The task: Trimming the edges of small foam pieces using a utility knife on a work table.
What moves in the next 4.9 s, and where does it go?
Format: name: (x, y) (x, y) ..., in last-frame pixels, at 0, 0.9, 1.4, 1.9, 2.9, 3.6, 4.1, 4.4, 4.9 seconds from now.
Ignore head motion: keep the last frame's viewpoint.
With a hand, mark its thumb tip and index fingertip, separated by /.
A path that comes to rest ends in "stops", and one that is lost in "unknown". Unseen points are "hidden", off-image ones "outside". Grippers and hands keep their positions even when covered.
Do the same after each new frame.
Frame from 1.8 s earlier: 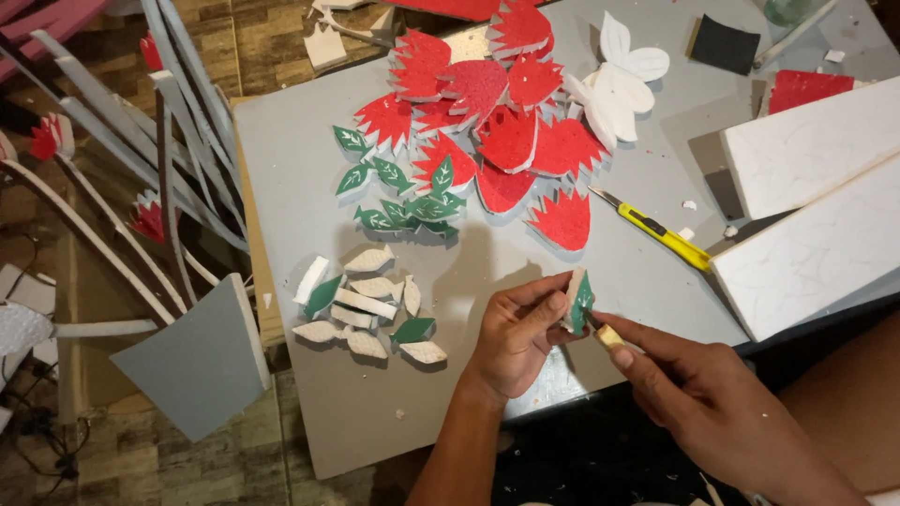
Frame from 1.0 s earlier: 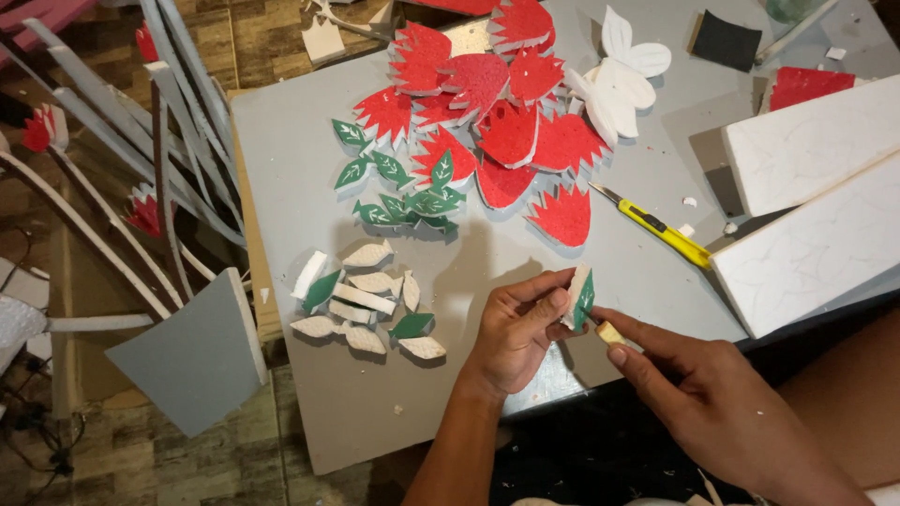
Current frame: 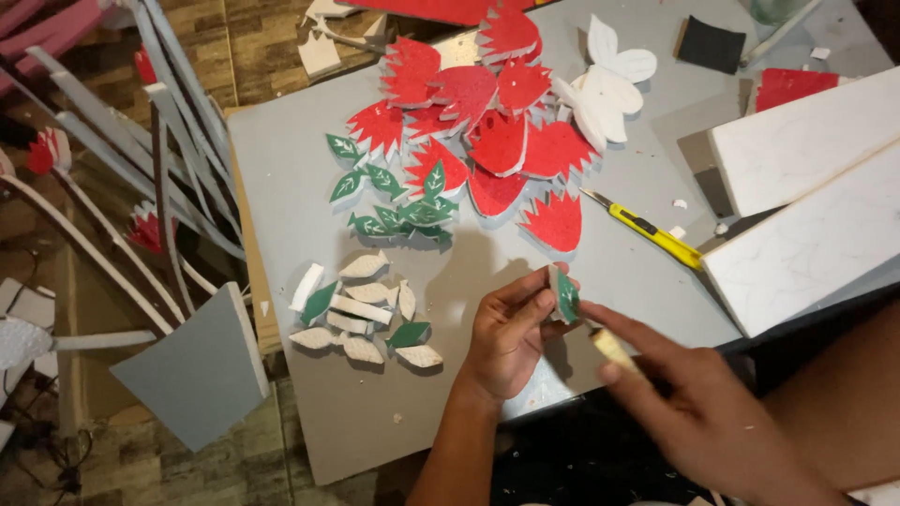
wooden-handled carving knife: (609, 346) (600, 327) (600, 325) (601, 331) (599, 329) (605, 328) (603, 327) (600, 329) (607, 335)
right hand: (606, 370)/(580, 304) (607, 341)/(580, 295) (606, 337)/(580, 293) (603, 344)/(574, 296) (602, 344)/(575, 295) (612, 342)/(586, 297) (609, 341)/(580, 297) (604, 345)/(580, 298) (616, 346)/(586, 303)

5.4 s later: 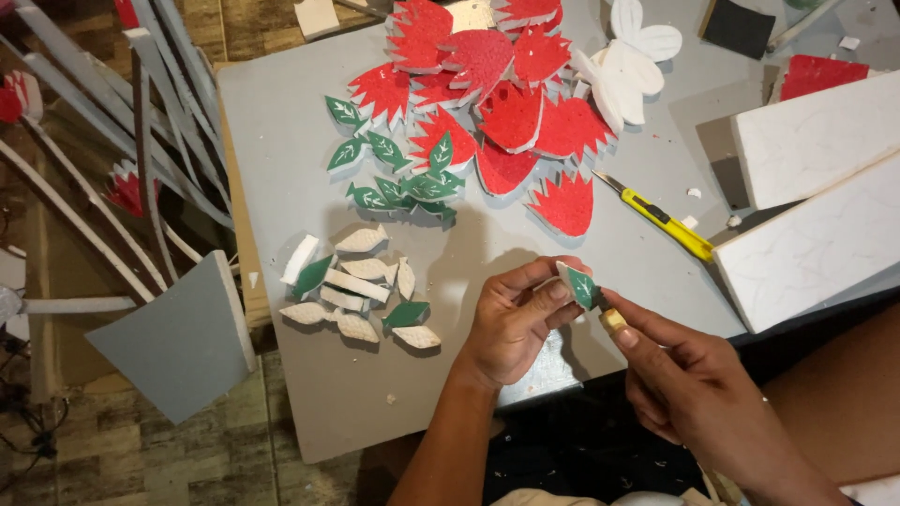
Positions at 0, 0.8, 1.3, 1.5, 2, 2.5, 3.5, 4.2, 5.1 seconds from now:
green foam leaf with carved white veins: (578, 287) (583, 289) (577, 283) (578, 284) (583, 288) (585, 287) (579, 282) (575, 274) (587, 269)
wooden-handled carving knife: (613, 320) (619, 322) (626, 323) (620, 326) (613, 328) (612, 325) (638, 322) (730, 359) (749, 363)
left hand: (564, 288)/(578, 267) (570, 289)/(586, 272) (559, 282)/(578, 254) (560, 282)/(580, 253) (566, 286)/(584, 258) (566, 284)/(583, 260) (561, 280)/(579, 251) (560, 273)/(569, 241) (574, 271)/(580, 237)
right hand: (620, 339)/(592, 290) (630, 335)/(593, 293) (635, 341)/(603, 295) (626, 344)/(593, 297) (615, 345)/(583, 297) (616, 344)/(582, 297) (648, 339)/(607, 307) (683, 358)/(677, 374) (709, 341)/(702, 377)

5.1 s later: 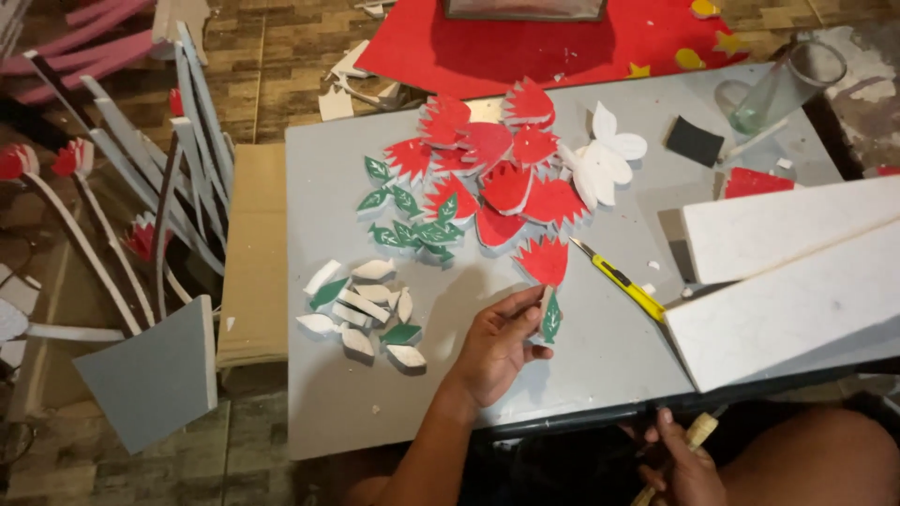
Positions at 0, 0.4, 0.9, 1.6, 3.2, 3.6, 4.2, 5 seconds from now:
green foam leaf with carved white veins: (550, 315) (550, 315) (538, 318) (557, 318) (527, 318) (536, 261) (529, 267) (530, 267)
wooden-handled carving knife: (699, 430) (701, 432) (695, 433) (696, 432) hidden (623, 357) (547, 309) (538, 302)
left hand: (538, 314)/(548, 289) (537, 315)/(544, 291) (531, 316)/(534, 294) (549, 319)/(553, 293) (513, 311)/(522, 295) (521, 258)/(535, 239) (517, 261)/(531, 242) (518, 263)/(532, 247)
right hand: (665, 406)/(657, 439) (671, 403)/(655, 438) (670, 408)/(649, 437) (672, 411)/(650, 416) unknown

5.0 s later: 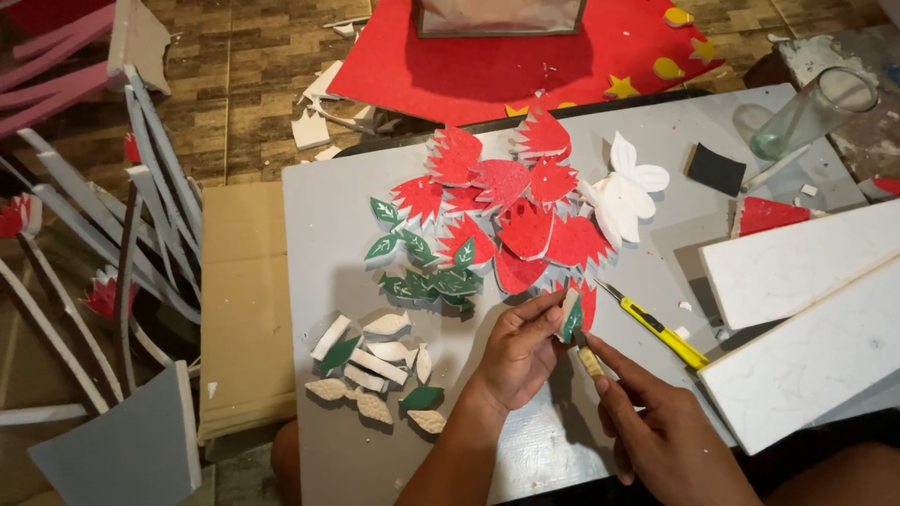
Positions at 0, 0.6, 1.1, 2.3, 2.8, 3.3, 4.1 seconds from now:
green foam leaf with carved white veins: (571, 316) (573, 321) (571, 319) (578, 318) (535, 295) (430, 279) hidden
wooden-handled carving knife: (591, 363) (594, 366) (599, 371) (593, 382) (611, 389) (599, 391) (601, 391)
left hand: (558, 314)/(570, 293) (561, 319)/(571, 297) (557, 315)/(570, 295) (562, 318)/(570, 299) (523, 297)/(523, 261) (446, 281)/(441, 242) (401, 321)/(406, 329)
right hand: (601, 384)/(580, 335) (614, 384)/(586, 338) (610, 396)/(589, 340) (587, 411)/(572, 350) (590, 402)/(579, 366) (582, 404)/(572, 367) (582, 406)/(573, 369)

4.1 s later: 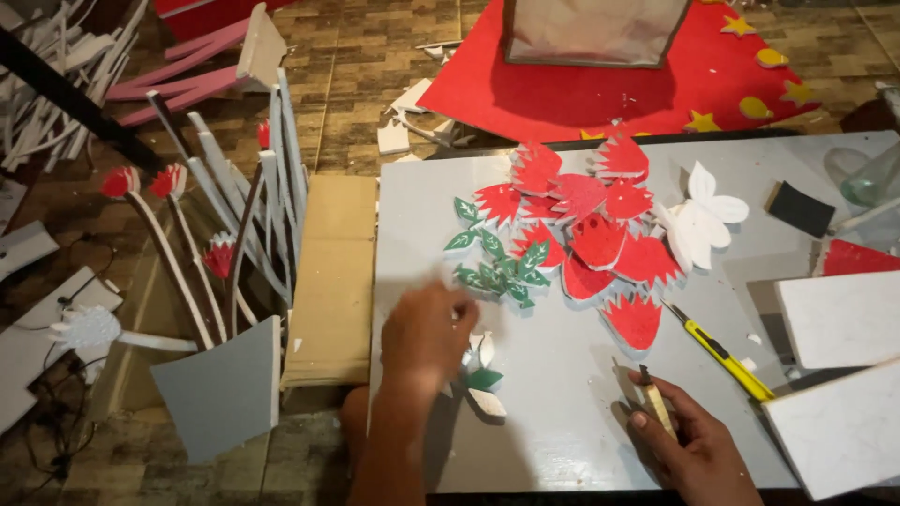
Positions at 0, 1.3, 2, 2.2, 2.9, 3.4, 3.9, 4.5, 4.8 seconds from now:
plain green foam leaf: (484, 378) (612, 339) (612, 343) (610, 341) (610, 343) (610, 347) stops
wooden-handled carving knife: (657, 405) (638, 382) (637, 379) (629, 377) (624, 377) (626, 380) (627, 386) (631, 402) (636, 388)
left hand: (474, 306)/(476, 316) (614, 349)/(613, 312) (598, 346)/(605, 317) (597, 346)/(605, 320) stops
right hand: (636, 415)/(630, 380) (646, 399)/(632, 354) (636, 398)/(630, 349) (626, 399)/(627, 350) (622, 398)/(623, 346) (623, 397)/(620, 351) (624, 405)/(618, 360) (629, 421)/(624, 377) (634, 405)/(624, 362)

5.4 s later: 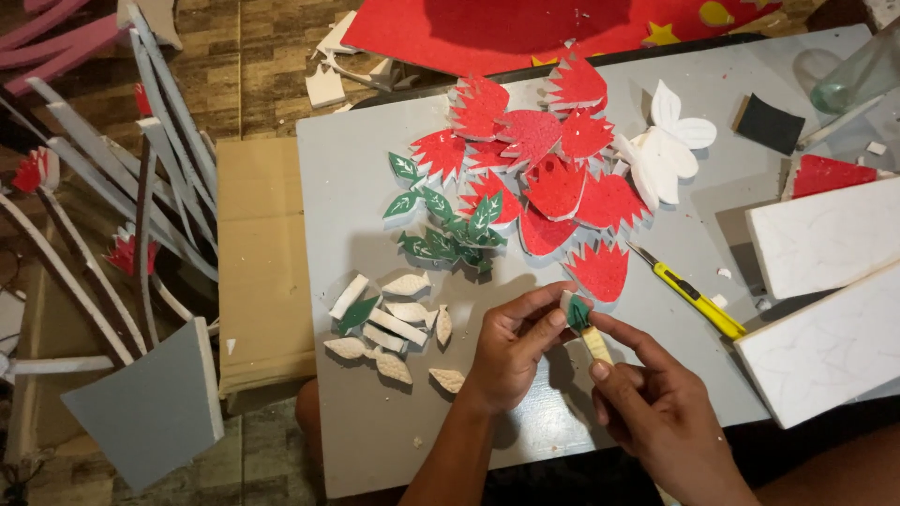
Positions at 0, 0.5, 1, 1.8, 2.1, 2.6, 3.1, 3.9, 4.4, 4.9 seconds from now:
right hand: (595, 366)/(584, 314) (597, 376)/(583, 325) (623, 365)/(602, 322) (613, 355)/(590, 310) (612, 357)/(589, 311) (609, 370)/(583, 322) (612, 363)/(587, 316) (610, 382)/(582, 332) (612, 371)/(586, 325) (614, 369)/(588, 320)

